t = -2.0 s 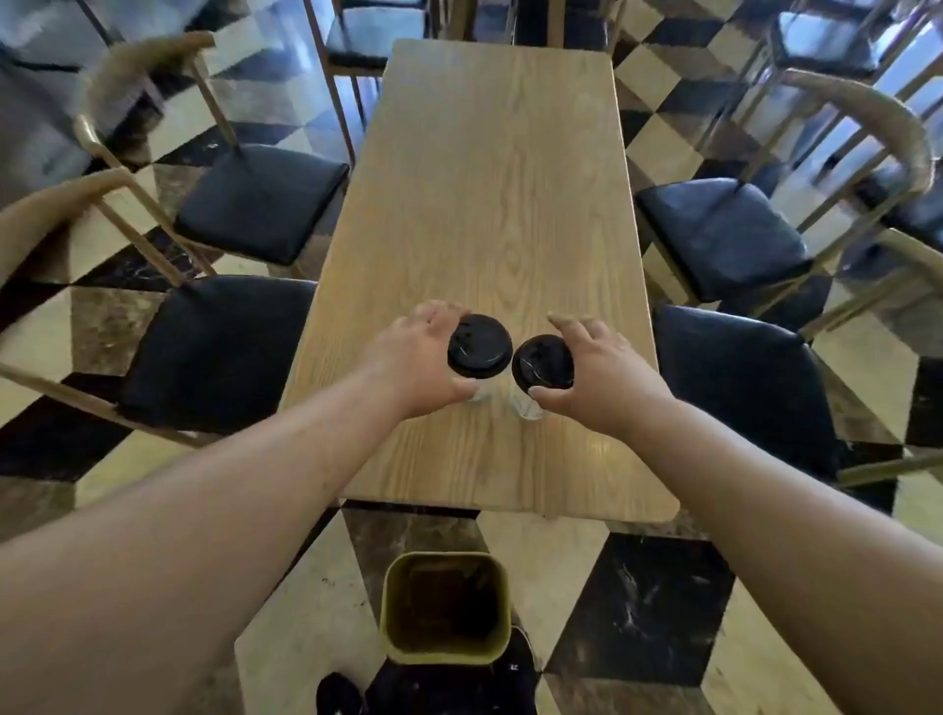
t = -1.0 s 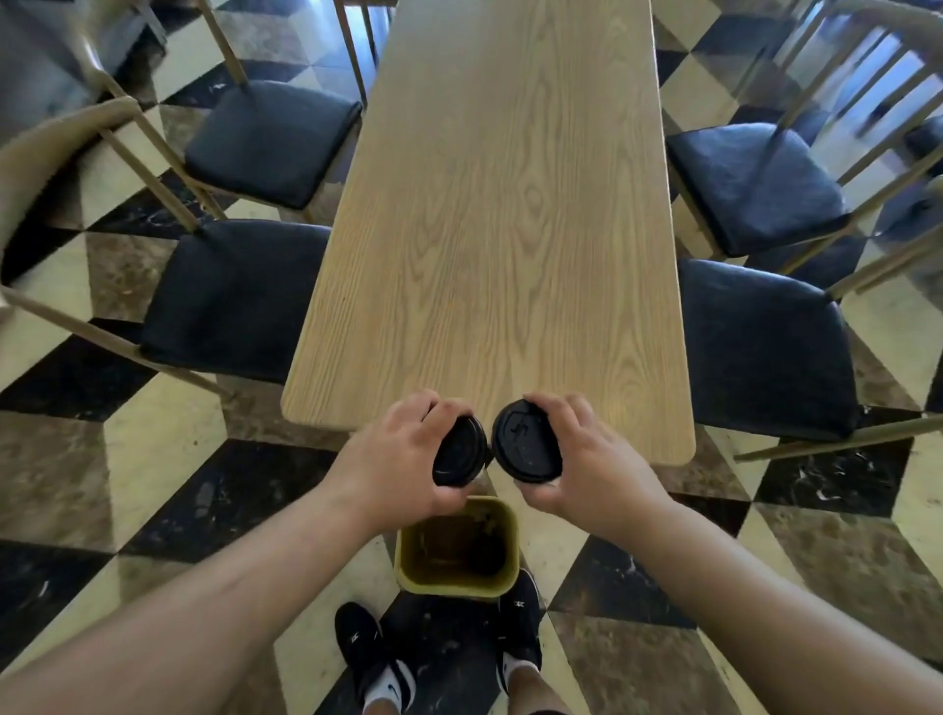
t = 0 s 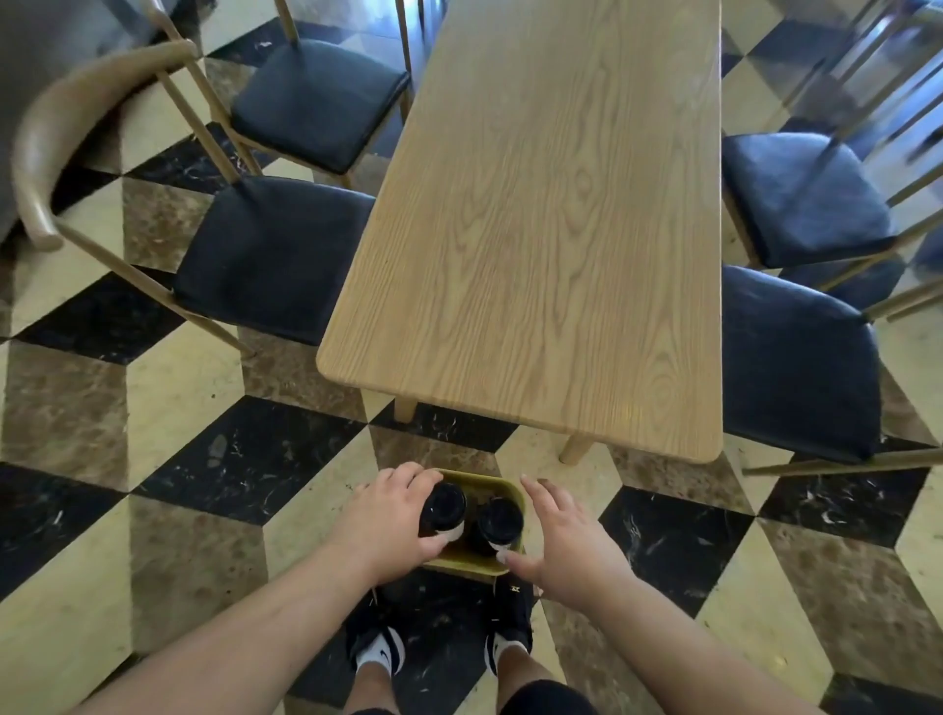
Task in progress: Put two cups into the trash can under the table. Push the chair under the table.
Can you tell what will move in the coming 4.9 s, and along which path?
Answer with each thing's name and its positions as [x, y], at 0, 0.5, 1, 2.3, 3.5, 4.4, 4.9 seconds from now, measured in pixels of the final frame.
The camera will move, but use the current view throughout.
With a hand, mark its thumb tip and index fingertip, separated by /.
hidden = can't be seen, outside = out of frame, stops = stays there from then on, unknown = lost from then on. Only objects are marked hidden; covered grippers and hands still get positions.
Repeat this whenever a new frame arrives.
left hand: [452, 530]/[440, 461] [281, 425]/[257, 365] outside outside outside outside outside
right hand: [495, 550]/[525, 466] [332, 417]/[347, 338] outside outside outside outside outside

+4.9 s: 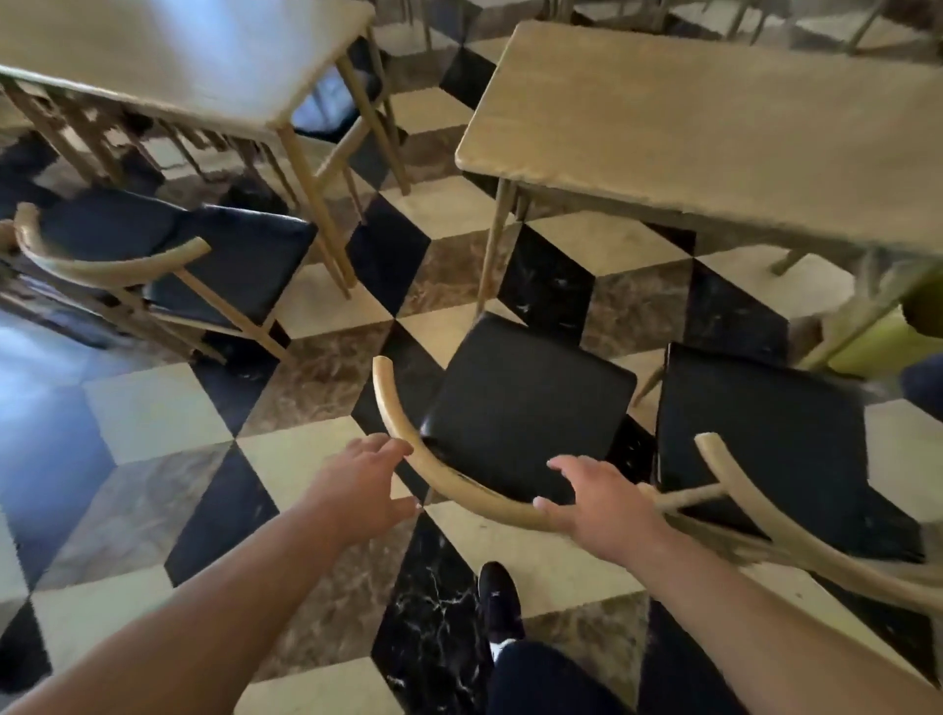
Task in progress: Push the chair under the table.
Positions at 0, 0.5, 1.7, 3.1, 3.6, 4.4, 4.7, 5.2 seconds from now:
wooden chair with black seat: [519, 417] [517, 425] [556, 332] [572, 279] [572, 275] [593, 265] stops
left hand: [422, 495]/[415, 439] [401, 462]/[422, 439] [477, 329]/[486, 320] [513, 235]/[515, 247] [514, 236]/[516, 244] [644, 346]/[643, 306] [759, 451]/[760, 411] [763, 542]/[757, 509]
right hand: [536, 494]/[550, 459] [526, 528]/[532, 512] [597, 371]/[603, 361] [637, 274]/[634, 271] [633, 276]/[631, 274] [740, 350]/[748, 324] [925, 483]/[925, 463] [936, 631]/[942, 603]

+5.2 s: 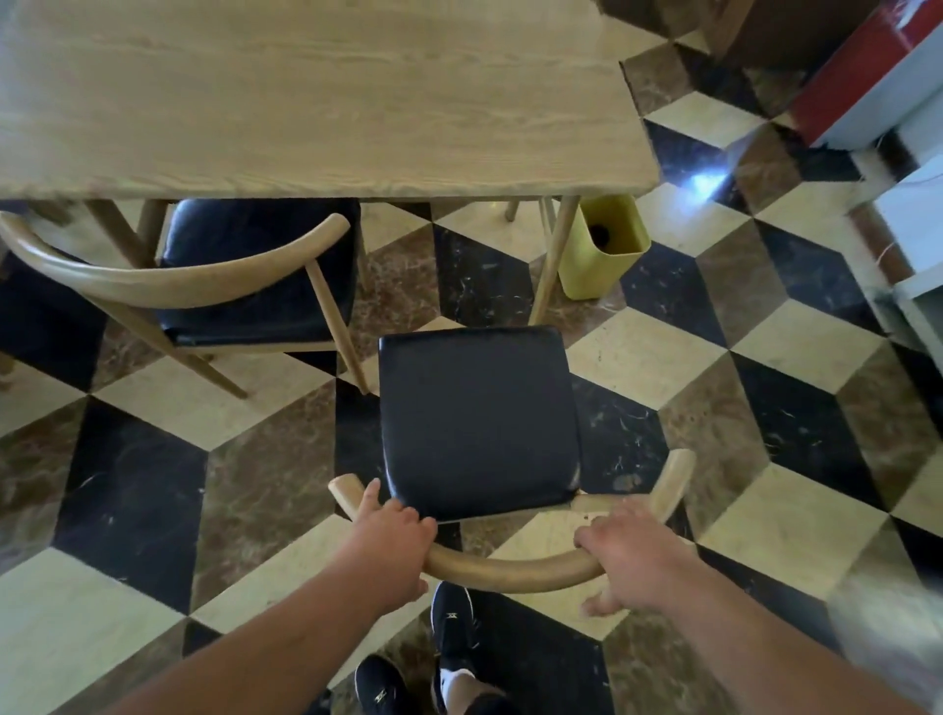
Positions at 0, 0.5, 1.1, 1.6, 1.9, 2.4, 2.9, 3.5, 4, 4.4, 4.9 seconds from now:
wooden chair with black seat: [243, 277] [243, 277] [243, 277] [243, 277] [243, 277] [243, 277] [244, 296] [251, 312] [273, 321] [273, 321] hidden
wooden chair with black seat: [482, 438] [478, 391] [473, 326] [474, 306] [474, 310] [479, 311] [486, 305] [487, 312] [492, 286] stops
left hand: [422, 577]/[422, 534] [416, 472]/[429, 445] [428, 362]/[433, 354] [429, 298]/[433, 292] [415, 285]/[422, 287] [418, 284]/[424, 284] [312, 267]/[306, 251] [309, 276]/[303, 261] [328, 229]/[314, 222] [531, 45]/[515, 13] outside
right hand: [579, 598]/[591, 556] [585, 475]/[586, 463] [569, 359]/[571, 347] [557, 303]/[565, 287] [550, 295]/[554, 284] [553, 295]/[552, 282] [373, 259]/[390, 248] [379, 264]/[393, 252] [365, 226]/[388, 200] [594, 46]/[623, 41] outside

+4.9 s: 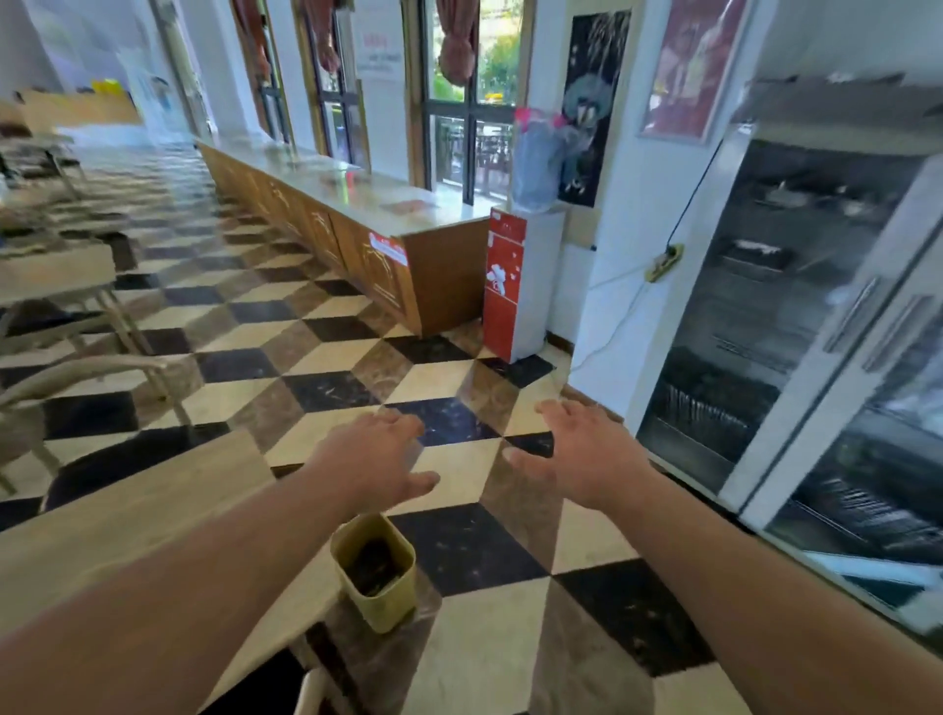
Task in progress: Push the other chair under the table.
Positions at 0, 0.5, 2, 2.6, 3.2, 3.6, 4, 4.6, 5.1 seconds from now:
left hand: [448, 473]/[428, 420] [527, 405]/[515, 379] [335, 285]/[316, 289] [227, 269]/[206, 271] [149, 273]/[128, 282] [61, 300]/[49, 309] outside [56, 338]/[66, 350] [112, 359]/[120, 365]
right hand: [501, 443]/[533, 407] [567, 382]/[593, 371] [363, 263]/[361, 262] [252, 240]/[247, 240] [147, 250]/[140, 257] [63, 273]/[44, 277] outside outside [41, 384]/[46, 395]

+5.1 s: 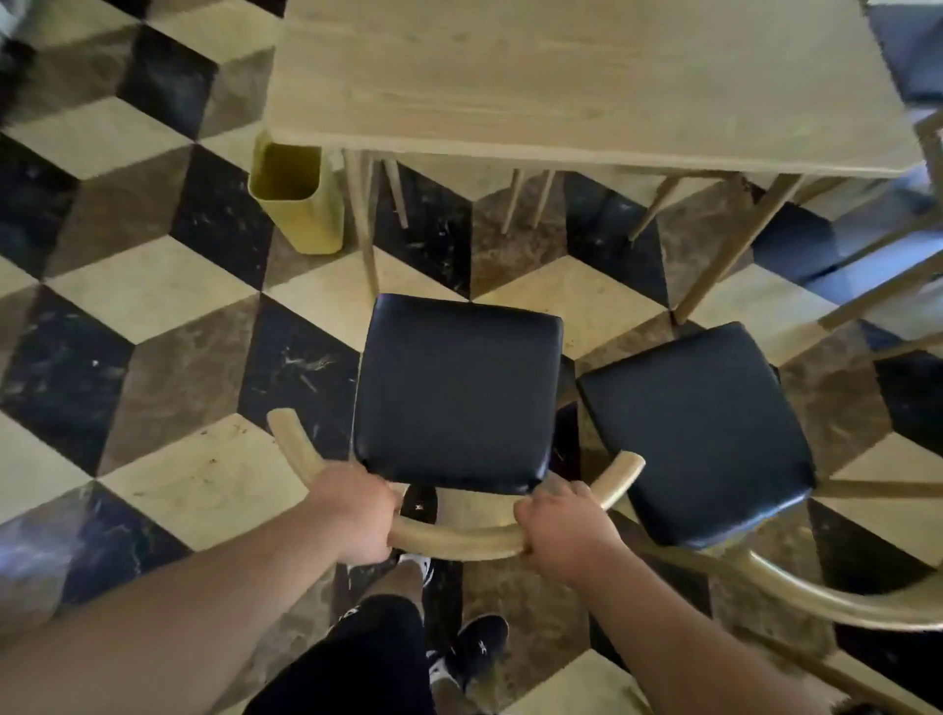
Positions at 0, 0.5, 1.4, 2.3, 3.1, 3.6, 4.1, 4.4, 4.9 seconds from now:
wooden chair with black seat: [457, 410] [461, 342] [471, 273] [470, 275] [465, 248] stops
wooden chair with black seat: [710, 447] [710, 447] [710, 447] [710, 447] [710, 447] [710, 447] [699, 436] [688, 422] [662, 344]
left hand: [383, 546]/[377, 530] [394, 420]/[390, 407] [427, 249]/[434, 248] [420, 248]/[425, 247] [444, 252]/[453, 218] [821, 449]/[814, 417] [893, 630]/[895, 571] [852, 574]/[862, 549] [715, 404]/[712, 393]
right hand: [530, 545]/[524, 515] [540, 419]/[537, 407] [551, 247]/[547, 243] [554, 247]/[545, 251] [552, 267]/[563, 221] outside outside/[937, 569] [909, 566]/[893, 533] [796, 427]/[794, 410]

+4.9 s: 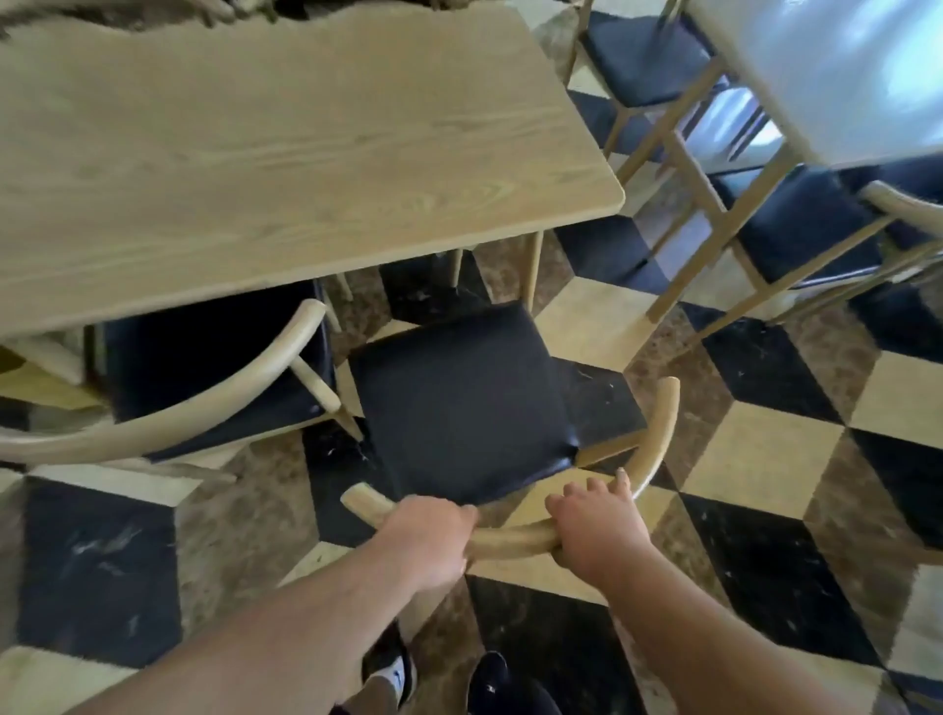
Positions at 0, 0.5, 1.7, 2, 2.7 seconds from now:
wooden chair with black seat: [206, 376] [206, 376] [206, 376] [219, 412] [220, 416]
wooden chair with black seat: [471, 417] [459, 360] [469, 348] stops
left hand: [461, 545]/[461, 526] [426, 405]/[426, 392] [366, 350]/[361, 287] [306, 350]/[289, 330] [300, 365]/[283, 335]
right hand: [554, 537]/[554, 511] [513, 399]/[511, 386] [469, 362]/[466, 352] [374, 345]/[377, 330] [360, 337]/[361, 321]

